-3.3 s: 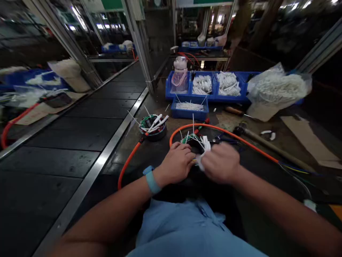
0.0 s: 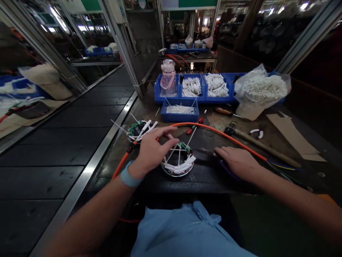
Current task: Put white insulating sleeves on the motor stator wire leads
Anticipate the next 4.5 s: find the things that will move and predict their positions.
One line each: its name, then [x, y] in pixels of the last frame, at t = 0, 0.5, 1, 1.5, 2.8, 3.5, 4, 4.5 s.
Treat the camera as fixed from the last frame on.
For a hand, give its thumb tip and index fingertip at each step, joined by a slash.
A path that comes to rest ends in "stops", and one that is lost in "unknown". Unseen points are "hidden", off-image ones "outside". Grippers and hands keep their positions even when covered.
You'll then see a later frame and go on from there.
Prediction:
blue-handled scissors: [217, 156] [211, 149] [190, 146] [203, 145] [196, 161] [212, 157] [208, 154] [208, 154]
bunch of white cable tie offcuts: hidden hidden hidden [164, 145] [153, 163] [145, 148] hidden hidden
left hand: [179, 138]/[178, 130] [167, 124]/[169, 122] [169, 137]/[171, 139] [167, 147]/[165, 150] [165, 156]/[164, 161] [149, 144]/[150, 146] [175, 101]/[174, 100] [180, 161]/[185, 161]
right hand: [221, 156]/[215, 153] [213, 150]/[209, 144] [192, 143]/[190, 142] [206, 143]/[201, 138] [204, 160]/[200, 158] [215, 158]/[212, 154] [229, 144]/[226, 138] [282, 136]/[282, 131]

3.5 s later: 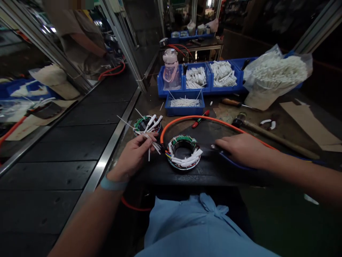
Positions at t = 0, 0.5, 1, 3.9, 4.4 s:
motor stator with orange cable: [183, 153] [183, 153] [187, 156] [179, 141] [184, 146]
blue-handled scissors: [219, 151] [224, 133] stops
left hand: [154, 139]/[156, 141] [179, 94]/[178, 93] [187, 155]/[191, 155] [164, 130]/[174, 141] [153, 141]/[150, 135]
right hand: [223, 151]/[219, 148] [237, 137]/[233, 131] [298, 127]/[299, 121] [201, 213]/[191, 204] [200, 155]/[185, 141]

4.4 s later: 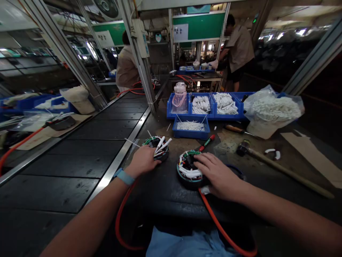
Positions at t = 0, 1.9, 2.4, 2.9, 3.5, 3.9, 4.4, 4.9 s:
motor stator with orange cable: [191, 169] [158, 121] stops
motor stator with orange cable: [157, 149] [186, 159] [207, 160] [208, 153] [203, 166] [208, 166] [209, 166] [216, 169]
left hand: [161, 161]/[158, 154] [167, 216]/[164, 205] [244, 249]/[242, 243] [219, 165]/[209, 147] [218, 184]/[215, 175] [219, 181]/[217, 168] [220, 180]/[217, 169] [196, 174]/[195, 159]
right hand: [208, 181]/[194, 165] [234, 185]/[225, 173] outside [257, 167]/[253, 151] [222, 177]/[222, 176] [268, 124]/[265, 120] [284, 119]/[286, 113] [273, 234]/[270, 230]

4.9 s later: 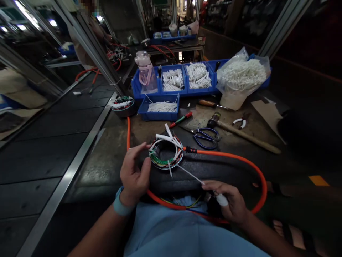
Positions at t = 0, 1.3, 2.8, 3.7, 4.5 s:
motor stator with orange cable: [166, 152] [169, 152] [166, 152] [168, 155] [161, 144]
white cable tie: [190, 174] [180, 158] [175, 173] hidden hidden
left hand: [149, 160]/[144, 145] [175, 152]/[179, 148] [182, 162]/[185, 160] [163, 171]/[165, 153] [161, 161]/[168, 141]
right hand: [220, 198]/[217, 196] [182, 166]/[188, 162] [183, 166]/[185, 172] [219, 162]/[216, 148] [190, 145]/[179, 135]

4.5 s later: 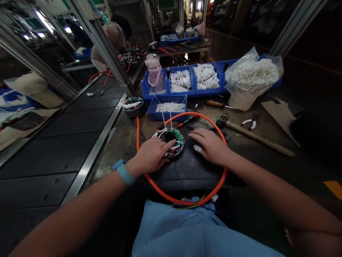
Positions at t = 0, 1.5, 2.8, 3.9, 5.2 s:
motor stator with orange cable: [171, 143] [174, 151] [177, 148] [177, 152] [176, 151]
left hand: [170, 159]/[177, 140] [177, 164]/[177, 145] [189, 162]/[180, 156] [169, 164]/[176, 152] [173, 163]/[178, 150]
right hand: [199, 144]/[188, 134] [186, 162]/[180, 161] [201, 90]/[199, 89] [184, 196]/[177, 189] [189, 162]/[195, 150]

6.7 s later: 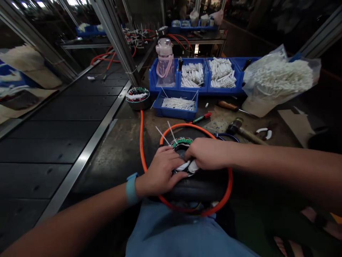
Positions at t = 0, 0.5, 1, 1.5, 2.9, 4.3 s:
left hand: [188, 176]/[184, 172] [187, 172]/[187, 169] [188, 172]/[187, 163] [193, 179]/[184, 164] [190, 178]/[187, 162] [189, 171]/[191, 166]
right hand: [197, 164]/[189, 168] [208, 125]/[200, 123] [224, 83]/[221, 82] [226, 79]/[227, 77] [198, 185]/[184, 174] [202, 155]/[197, 158]

